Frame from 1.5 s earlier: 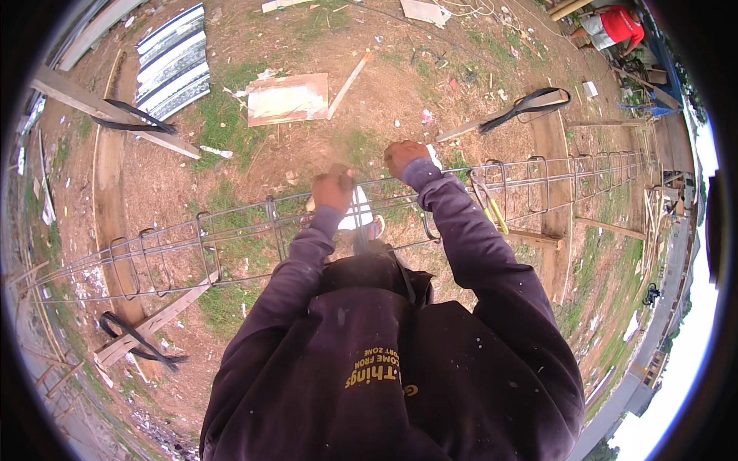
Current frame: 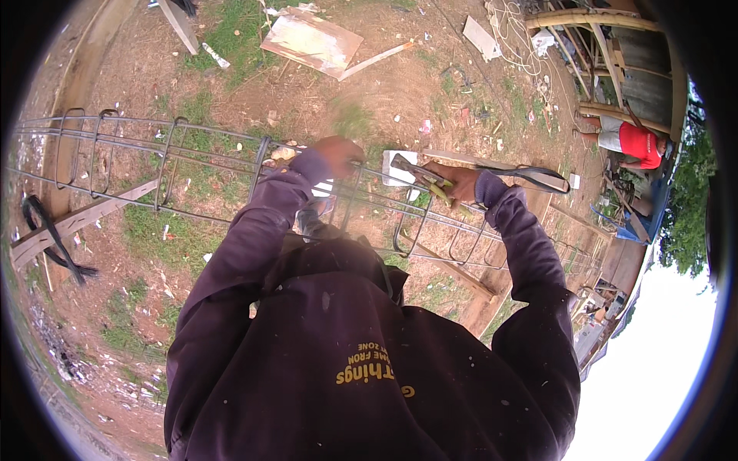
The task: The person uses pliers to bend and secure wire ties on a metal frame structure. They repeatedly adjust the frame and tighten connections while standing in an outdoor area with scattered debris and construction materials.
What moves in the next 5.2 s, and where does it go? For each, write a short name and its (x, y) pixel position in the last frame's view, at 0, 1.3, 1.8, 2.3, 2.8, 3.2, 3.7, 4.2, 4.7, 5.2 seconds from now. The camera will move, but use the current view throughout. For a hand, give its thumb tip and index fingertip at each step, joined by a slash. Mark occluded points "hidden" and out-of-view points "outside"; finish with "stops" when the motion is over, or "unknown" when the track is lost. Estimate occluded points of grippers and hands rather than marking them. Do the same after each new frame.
pliers with yellow-green handles: (423, 177) (408, 178) (403, 155) (419, 179) (403, 174) (404, 157) (421, 167) (425, 182) (421, 188) (429, 193)
left hand: (353, 170)/(358, 161) (362, 176)/(364, 166) (363, 173)/(362, 163) (364, 174)/(363, 164) (362, 176)/(362, 166) (362, 176)/(362, 167) stops
right hand: (447, 198)/(419, 171) (418, 179)/(421, 173) (414, 160)/(414, 144) (408, 161)/(426, 186) (418, 187)/(422, 161) (414, 159)/(430, 147) (406, 153)/(443, 170) (413, 163)/(438, 192) (411, 165)/(434, 199) (416, 170)/(437, 205)

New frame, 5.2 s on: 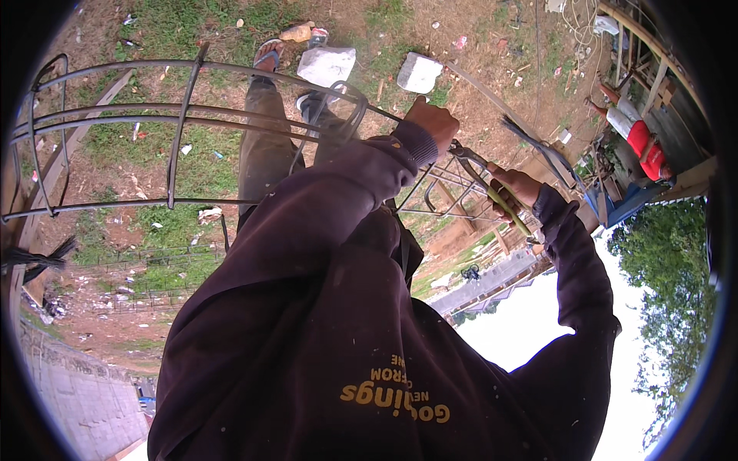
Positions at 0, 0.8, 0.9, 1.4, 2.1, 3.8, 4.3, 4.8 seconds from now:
pliers with yellow-green handles: (489, 184) (483, 153) (478, 151) (476, 162) (488, 158) (488, 101) (484, 98) (503, 109)
right hand: (490, 164)/(492, 201) (497, 172)/(502, 143) (493, 170)/(502, 152) (487, 166)/(501, 194) (497, 190)/(512, 187) (526, 108)/(529, 106) (531, 116)/(528, 105) (526, 113)/(532, 116)

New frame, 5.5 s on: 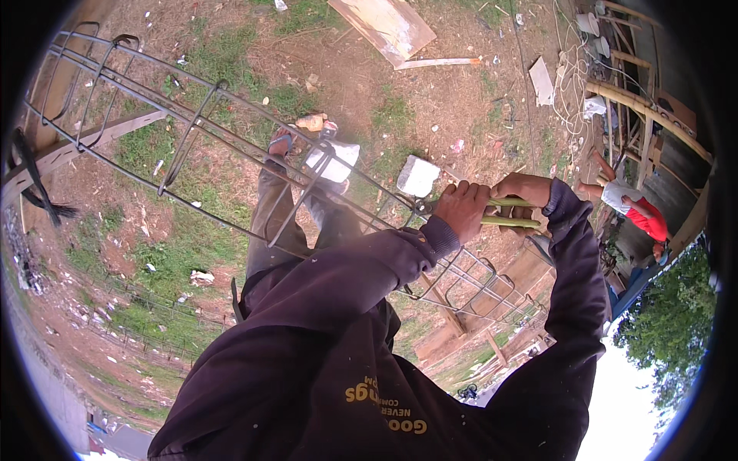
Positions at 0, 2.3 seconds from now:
left hand: (481, 223)/(483, 193) (529, 249)/(491, 236)
right hand: (491, 190)/(497, 218) (528, 292)/(525, 264)

